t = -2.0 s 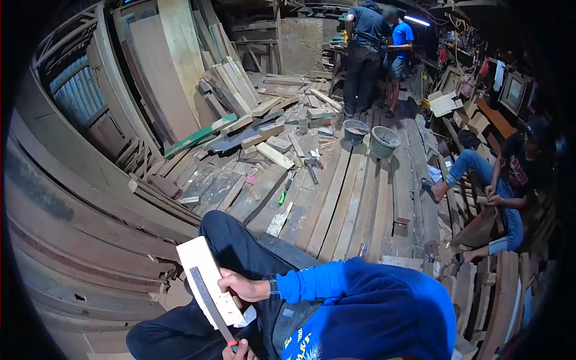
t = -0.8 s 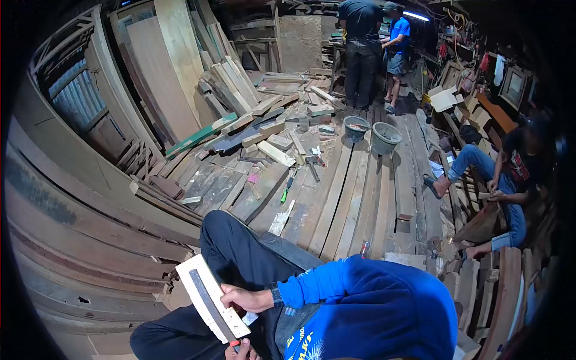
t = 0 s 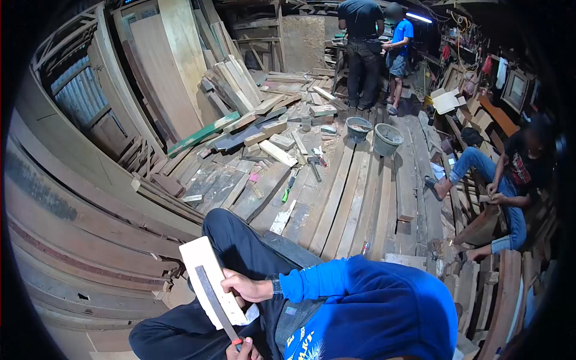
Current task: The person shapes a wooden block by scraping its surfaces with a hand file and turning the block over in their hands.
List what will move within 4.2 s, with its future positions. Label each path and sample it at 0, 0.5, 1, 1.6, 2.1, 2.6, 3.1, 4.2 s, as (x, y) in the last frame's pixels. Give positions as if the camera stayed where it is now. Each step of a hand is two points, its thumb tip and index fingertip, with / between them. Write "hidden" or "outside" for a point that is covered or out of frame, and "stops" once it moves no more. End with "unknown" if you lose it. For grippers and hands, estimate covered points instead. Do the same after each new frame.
pale wooden block: (212, 283) (212, 287) (212, 288) (213, 298) (214, 297) (213, 298) (213, 297) (211, 283)
right hand: (222, 286)/(210, 279) (221, 289)/(209, 283) (222, 290)/(210, 284) (224, 298)/(212, 293) (224, 296)/(210, 291) (224, 297)/(209, 292) (223, 296)/(210, 291) (222, 284)/(208, 280)

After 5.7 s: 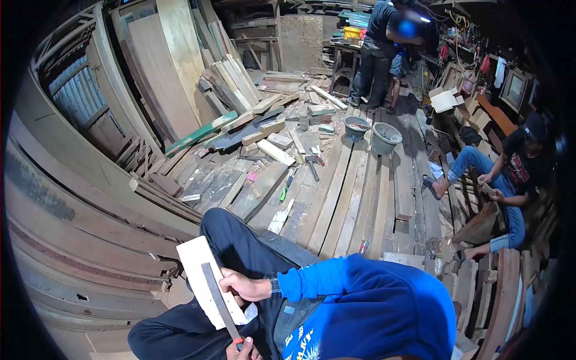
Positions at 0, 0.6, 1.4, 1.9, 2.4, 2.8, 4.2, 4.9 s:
left hand: (252, 338)/(246, 348) (252, 338)/(248, 346) (252, 339)/(246, 343) (251, 340)/(245, 342) (250, 338)/(245, 345) (249, 339)/(245, 345) (239, 337)/(245, 351) (248, 339)/(244, 341)

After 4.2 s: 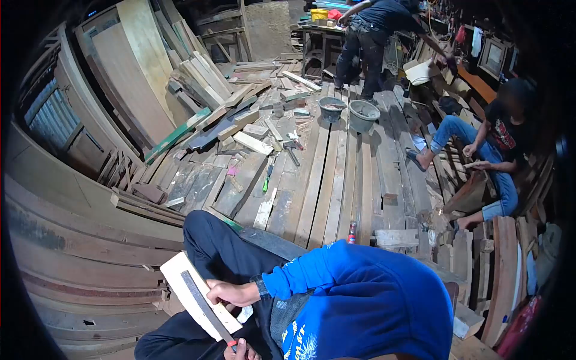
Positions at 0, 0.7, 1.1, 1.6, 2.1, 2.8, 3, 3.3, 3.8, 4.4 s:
right hand: (209, 299)/(199, 294) (206, 293)/(195, 288) (207, 294)/(197, 288) (207, 290)/(195, 285) (206, 292)/(194, 287) (210, 300)/(195, 296) (206, 290)/(190, 283) (209, 295)/(194, 288) (208, 293)/(192, 286) (207, 292)/(190, 284)

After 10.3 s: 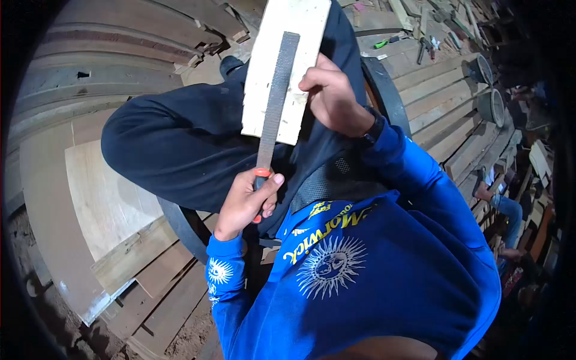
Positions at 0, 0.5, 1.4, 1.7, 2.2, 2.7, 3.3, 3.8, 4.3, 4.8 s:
pale wooden block: (284, 67) (287, 66) (286, 65) (270, 89) (271, 84) (277, 76) (283, 67) (279, 73) (277, 78) (273, 82)
right hand: (300, 78)/(283, 56) (304, 83)/(281, 55) (304, 84)/(281, 54) (293, 101)/(270, 75) (295, 99)/(271, 69) (299, 93)/(273, 63) (304, 86)/(279, 55) (298, 92)/(276, 62) (297, 97)/(274, 67) (296, 100)/(270, 66)

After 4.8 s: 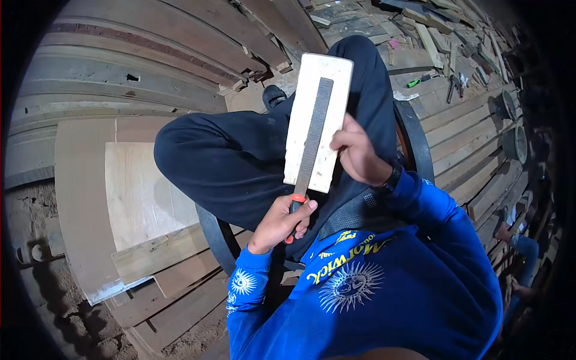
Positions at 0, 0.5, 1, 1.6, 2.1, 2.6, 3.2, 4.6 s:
pale wooden block: (318, 121) (313, 127) (311, 129) (321, 116) (328, 108) stops
right hand: (335, 139)/(316, 107) (334, 143)/(315, 110) (333, 143)/(314, 113) (339, 133)/(320, 102) (344, 128)/(326, 97) stops

